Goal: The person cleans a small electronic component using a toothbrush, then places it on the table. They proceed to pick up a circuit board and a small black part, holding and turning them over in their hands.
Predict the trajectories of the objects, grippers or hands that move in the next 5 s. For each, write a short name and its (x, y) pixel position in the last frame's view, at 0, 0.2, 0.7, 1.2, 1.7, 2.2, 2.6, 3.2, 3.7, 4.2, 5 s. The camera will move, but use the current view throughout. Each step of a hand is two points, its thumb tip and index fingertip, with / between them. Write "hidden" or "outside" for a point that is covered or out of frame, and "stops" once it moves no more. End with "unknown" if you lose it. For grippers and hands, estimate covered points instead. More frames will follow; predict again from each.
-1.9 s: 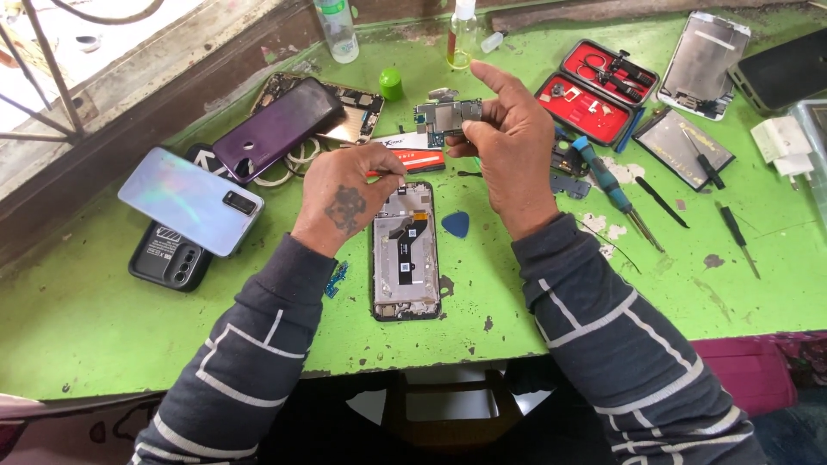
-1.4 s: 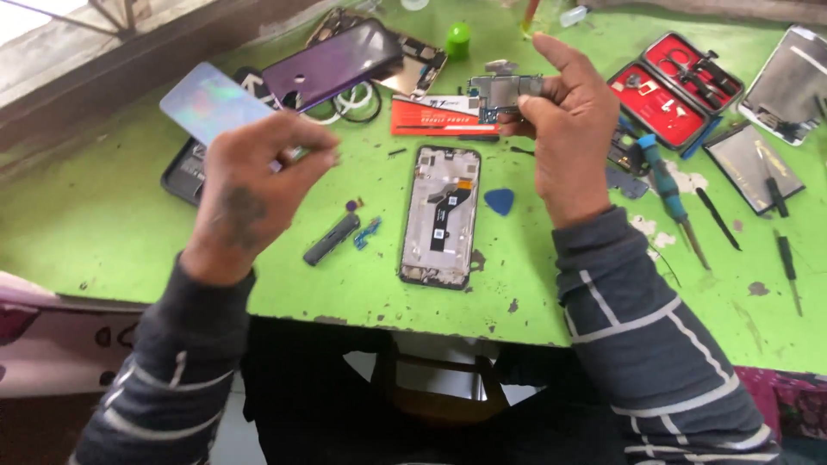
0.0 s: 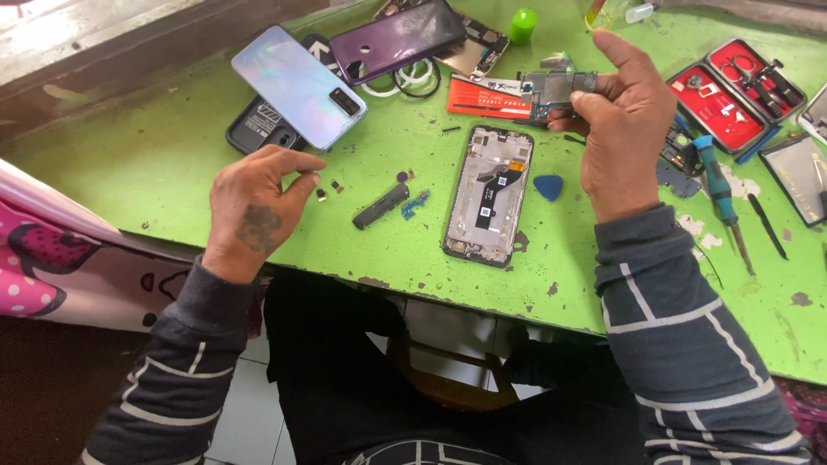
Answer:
phone circuit board: (556, 89) (552, 94) (535, 104) (534, 106) (535, 104) (537, 103) (536, 106) (546, 97) (558, 88) (548, 94) (540, 95)
small black part with connector: (337, 186) hidden hidden hidden (333, 181) (336, 182) (392, 159) (532, 94) hidden hidden hidden
left hand: (316, 173)/(321, 165) (337, 183)/(336, 168) (339, 188)/(343, 177) (336, 180)/(340, 183) (334, 186)/(332, 176) (329, 184)/(328, 179) (386, 158)/(385, 164) (518, 102)/(531, 98) (515, 116)/(532, 113) (512, 119)/(523, 112) (500, 108)/(501, 83)
right hand: (580, 95)/(597, 33) (576, 95)/(593, 33) (560, 105)/(584, 34) (560, 106)/(584, 30) (562, 105)/(587, 31) (563, 102)/(589, 28) (564, 105)/(587, 25) (568, 101)/(603, 23) (578, 97)/(616, 21) (567, 104)/(608, 27) (556, 111)/(584, 38)

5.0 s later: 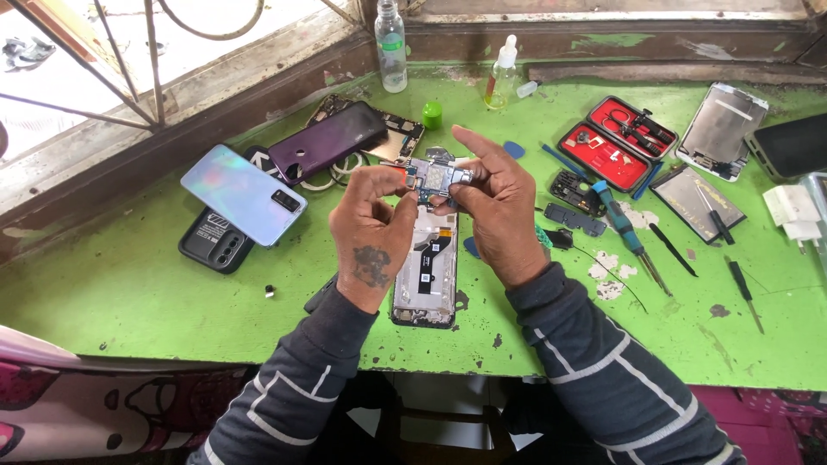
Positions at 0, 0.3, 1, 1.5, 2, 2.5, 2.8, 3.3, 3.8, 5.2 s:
left hand: (405, 194)/(398, 178) (405, 195)/(388, 162) (404, 206)/(383, 148) (414, 212)/(402, 152) (420, 208)/(401, 155) (433, 208)/(435, 197) (427, 208)/(430, 201) (427, 206)/(430, 196) (425, 200)/(428, 194) (419, 201)/(420, 192)
right hand: (456, 189)/(462, 131) (455, 191)/(459, 135) (427, 209)/(421, 153) (432, 204)/(421, 179) (434, 203)/(429, 185) (436, 198)/(432, 183) (432, 200)/(428, 184) (434, 198)/(430, 181) (433, 197)/(426, 176) (428, 205)/(423, 182)

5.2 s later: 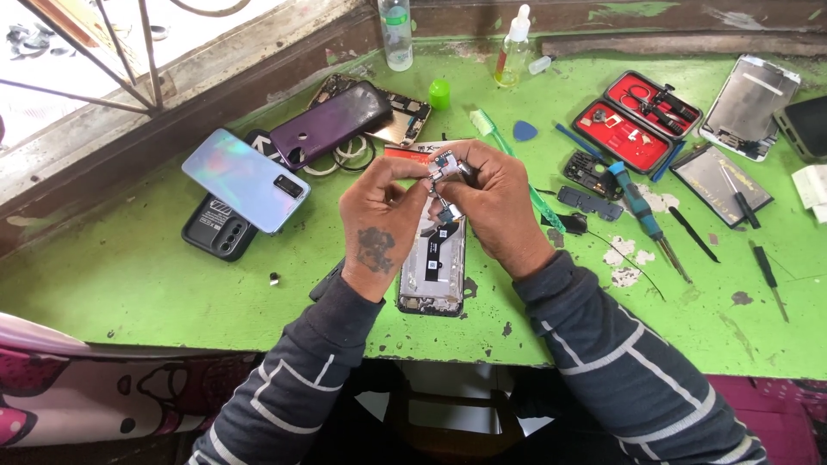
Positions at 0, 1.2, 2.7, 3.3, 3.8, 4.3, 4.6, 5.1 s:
left hand: (426, 182)/(427, 173) (420, 181)/(418, 157) (422, 172)/(409, 134) (417, 179)/(385, 126) (422, 178)/(391, 122) (423, 181)/(389, 119) (422, 182)/(380, 124) (412, 174)/(372, 123)

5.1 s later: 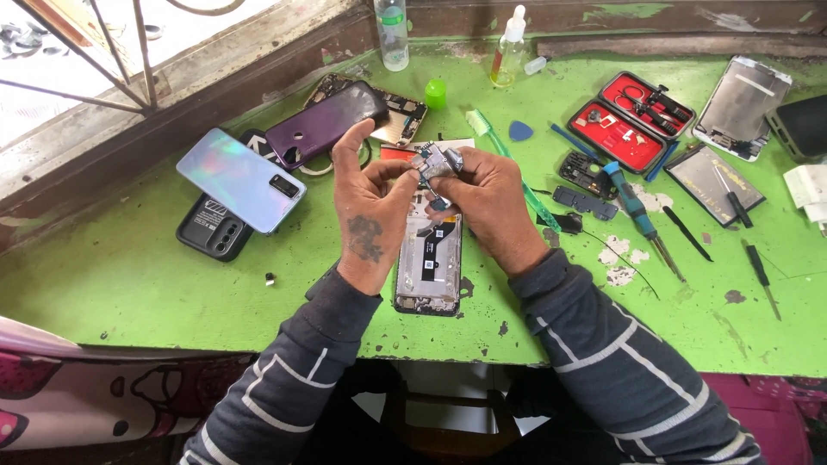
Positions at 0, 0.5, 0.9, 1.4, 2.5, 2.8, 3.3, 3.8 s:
phone circuit board: (437, 169) (436, 175) (439, 175) (449, 184) (428, 175) stops
left hand: (412, 173)/(371, 121) (413, 175)/(372, 122) (418, 177)/(381, 121) (427, 180)/(388, 111) (404, 174)/(364, 117) (412, 177)/(366, 115) (418, 176)/(373, 111) (409, 179)/(367, 115)
right hand: (431, 180)/(429, 169) (444, 163)/(433, 162) (452, 161)/(446, 161) (463, 173)/(450, 173) (449, 165)/(439, 153) (439, 186)/(437, 179) (445, 181)/(444, 177) (435, 188)/(447, 199)

